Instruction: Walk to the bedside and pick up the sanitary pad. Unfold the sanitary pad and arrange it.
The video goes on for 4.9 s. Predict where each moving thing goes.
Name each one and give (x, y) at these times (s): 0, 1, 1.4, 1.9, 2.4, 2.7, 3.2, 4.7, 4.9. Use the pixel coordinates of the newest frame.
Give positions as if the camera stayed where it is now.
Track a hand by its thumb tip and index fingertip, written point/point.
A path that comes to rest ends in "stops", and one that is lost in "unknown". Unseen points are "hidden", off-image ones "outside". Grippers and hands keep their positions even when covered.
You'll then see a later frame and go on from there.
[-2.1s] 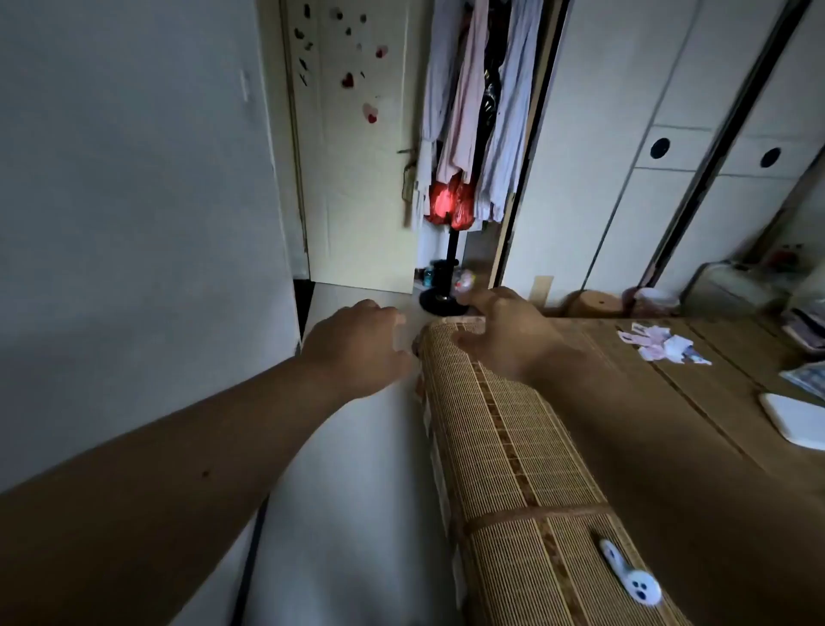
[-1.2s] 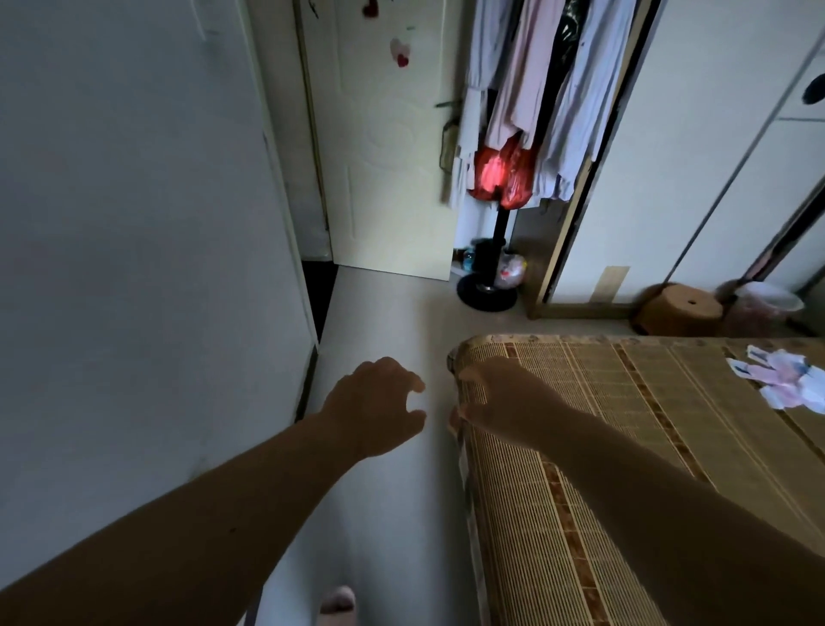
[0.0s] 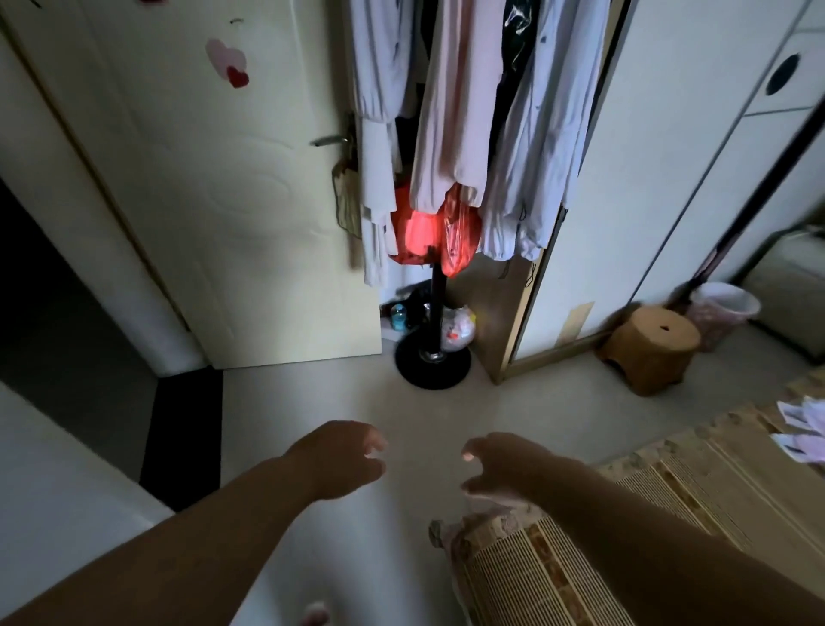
left hand: (386, 460)/(385, 439) (539, 293)/(547, 298) (653, 277)/(661, 283) (742, 264)/(749, 275) outside outside outside outside outside
right hand: (459, 482)/(460, 447) (570, 318)/(583, 316) (676, 295)/(686, 303) (761, 278)/(768, 288) outside outside outside outside outside

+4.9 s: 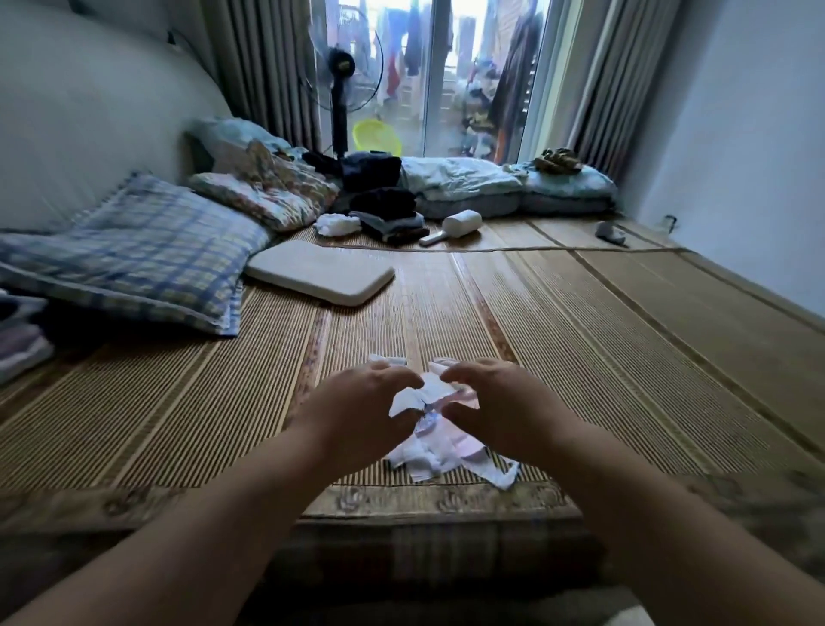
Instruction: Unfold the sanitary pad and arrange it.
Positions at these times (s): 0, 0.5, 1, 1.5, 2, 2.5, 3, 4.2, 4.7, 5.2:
pink floral pad with white backing: (424, 394) (424, 394) (424, 394) (415, 392) (424, 390) (422, 392) (408, 397) (412, 398) (428, 393) (422, 399)
left hand: (419, 408)/(427, 377) (407, 425)/(405, 394) (398, 403)/(383, 380) (384, 408)/(375, 406) (364, 401)/(364, 409) (354, 404)/(350, 385) (342, 399)/(344, 383) (348, 398)/(354, 396) (406, 380)/(415, 385) (384, 401)/(365, 394)
right hand: (438, 403)/(434, 367) (428, 415)/(429, 387) (445, 373)/(457, 354) (455, 361)/(453, 358) (484, 370)/(487, 361) (478, 370)/(482, 338) (420, 387)/(429, 359) (441, 381)/(435, 378) (449, 390)/(461, 380) (458, 394)/(465, 399)

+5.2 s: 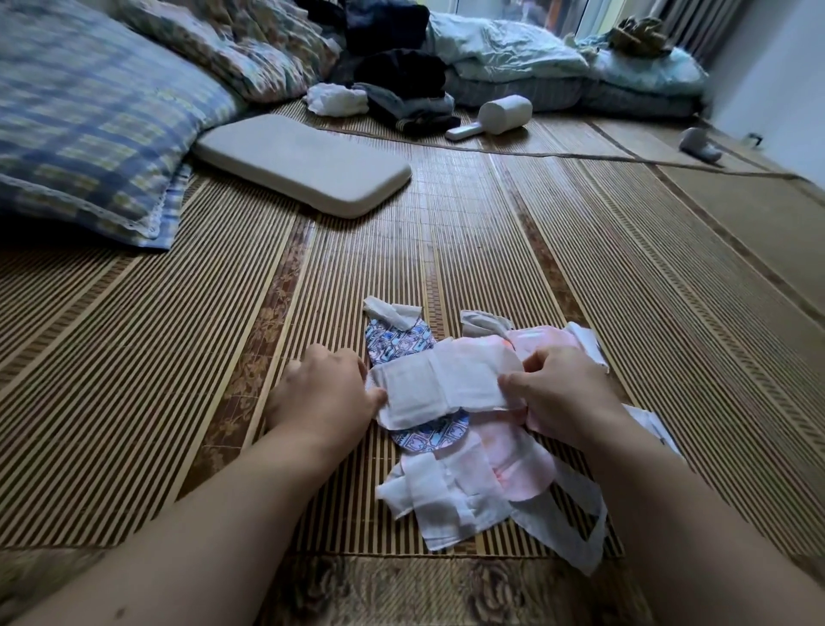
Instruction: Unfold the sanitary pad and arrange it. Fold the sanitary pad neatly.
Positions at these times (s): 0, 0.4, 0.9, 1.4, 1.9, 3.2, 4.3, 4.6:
pink floral pad with white backing: (446, 382) (456, 374) (409, 361) (358, 315) (283, 340) (278, 354) stops
blue patterned pad: (402, 343) (402, 343) (402, 343) (402, 343) (402, 343) (415, 372) (434, 358) (465, 309)
left hand: (387, 382)/(357, 365) (389, 347)/(378, 335) (413, 361)/(427, 360) (342, 324)/(349, 306) (263, 345)/(241, 339) (419, 405)/(426, 392) (433, 368)/(428, 359) (409, 346)/(408, 355)
right hand: (505, 380)/(516, 390) (515, 337)/(524, 351) (420, 361)/(418, 356) (458, 347)/(441, 330) (475, 380)/(465, 356) (434, 421)/(427, 415) (473, 361)/(455, 348) (521, 279)/(518, 282)

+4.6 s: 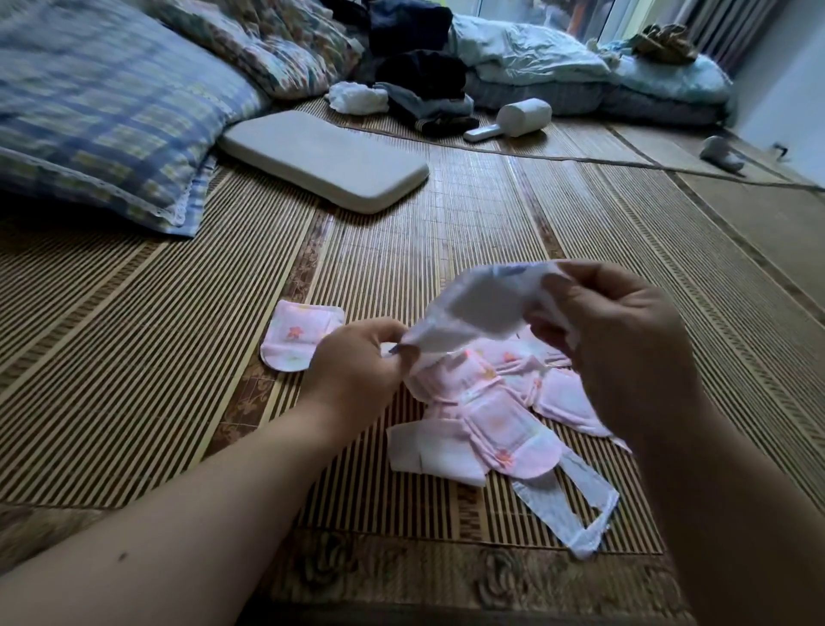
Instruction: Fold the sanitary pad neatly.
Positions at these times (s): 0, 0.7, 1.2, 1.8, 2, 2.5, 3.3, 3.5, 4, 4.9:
blue patterned pad: (480, 303) (485, 363) (468, 374) (474, 403) (472, 403) (472, 404) (465, 403) (472, 402) (475, 400) (430, 384)
left hand: (423, 337)/(421, 346) (406, 328)/(406, 341) (385, 365)/(378, 382) (332, 377)/(343, 365) (355, 387)/(336, 391) (356, 358)/(348, 367) (419, 352)/(413, 355) (399, 381)/(376, 375) (409, 372)/(395, 379) (429, 369)/(436, 381)
right hand: (536, 274)/(533, 276) (568, 313)/(559, 350) (579, 356)/(585, 362) (603, 347)/(607, 360) (593, 345)/(604, 352) (562, 341)/(571, 344) (507, 388)/(490, 377) (539, 374)/(548, 372) (533, 400)/(548, 413) (434, 380)/(416, 388)

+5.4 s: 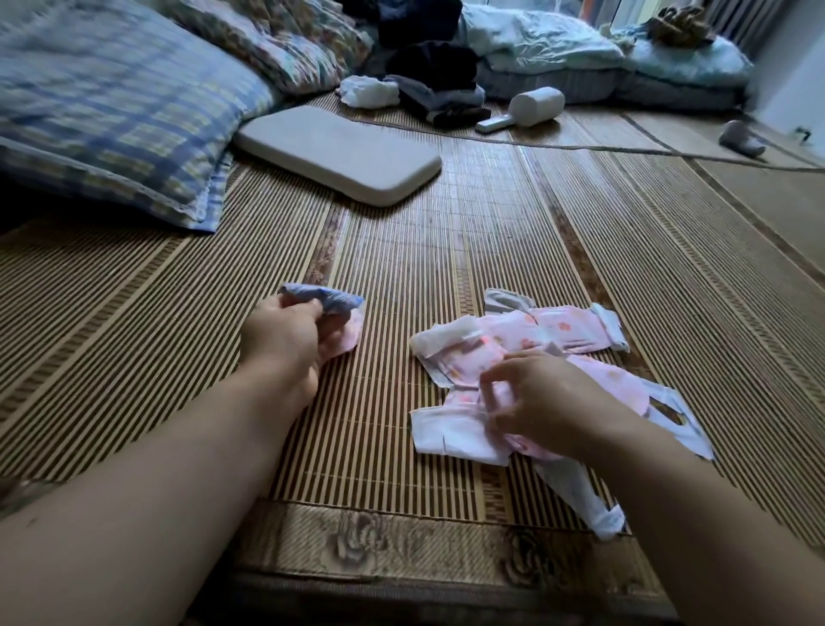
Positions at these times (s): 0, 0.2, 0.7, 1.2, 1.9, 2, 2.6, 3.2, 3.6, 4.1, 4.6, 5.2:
blue patterned pad: (322, 299) (322, 310) (334, 299) (345, 311) stops
pink floral pad with white loops: (472, 365) (472, 365) (472, 365) (472, 365) (472, 365) (472, 365) (499, 392) (459, 355) (463, 357) (495, 371) (458, 397) (457, 399)
left hand: (314, 304)/(324, 293) (308, 336)/(312, 316) (312, 320)/(319, 284) (332, 309)/(305, 284) (461, 435)/(450, 433) (462, 436)/(448, 434) (466, 408)/(459, 396) (474, 328)/(487, 356) (452, 314)/(478, 317) (382, 328)/(394, 331) (350, 357)/(357, 369) (337, 355)/(341, 365)
right hand: (481, 415)/(481, 404) (478, 417)/(477, 395) (475, 417)/(470, 386) (480, 407)/(477, 369) (499, 410)/(527, 389) (498, 414)/(532, 408) (506, 399)/(527, 408) (472, 409)/(456, 416) (473, 398)/(471, 353) (584, 379)/(577, 392) (539, 389)/(565, 409) (555, 382)/(559, 392)

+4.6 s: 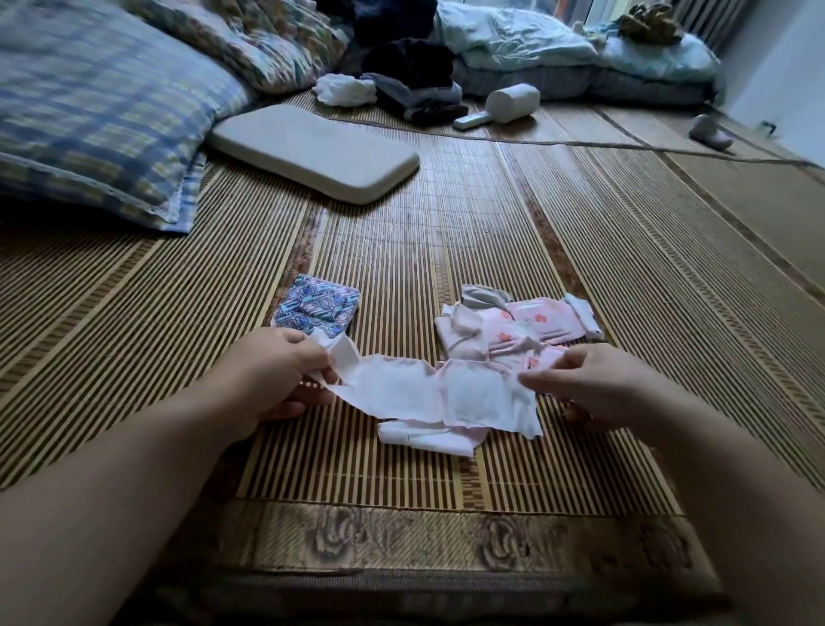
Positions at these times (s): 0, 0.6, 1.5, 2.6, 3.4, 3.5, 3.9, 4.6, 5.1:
pink floral pad with white loops: (436, 390) (435, 391) (440, 392) (446, 392) (453, 374) (443, 373) (427, 379) (316, 292) (320, 287)
left hand: (328, 354)/(335, 366) (314, 352)/(319, 362) (315, 341)/(318, 356) (380, 334)/(377, 351) (406, 343)/(393, 316) (417, 349)/(410, 333) (419, 325)/(419, 353) (297, 291)/(287, 278) (303, 314)/(305, 273)
right hand: (515, 378)/(542, 398) (531, 371)/(535, 381) (501, 349)/(507, 333) (522, 365)/(520, 363) (489, 343)/(499, 334) (454, 344)/(462, 329) (428, 344)/(424, 320) (458, 428)/(456, 363) (457, 421)/(470, 374)

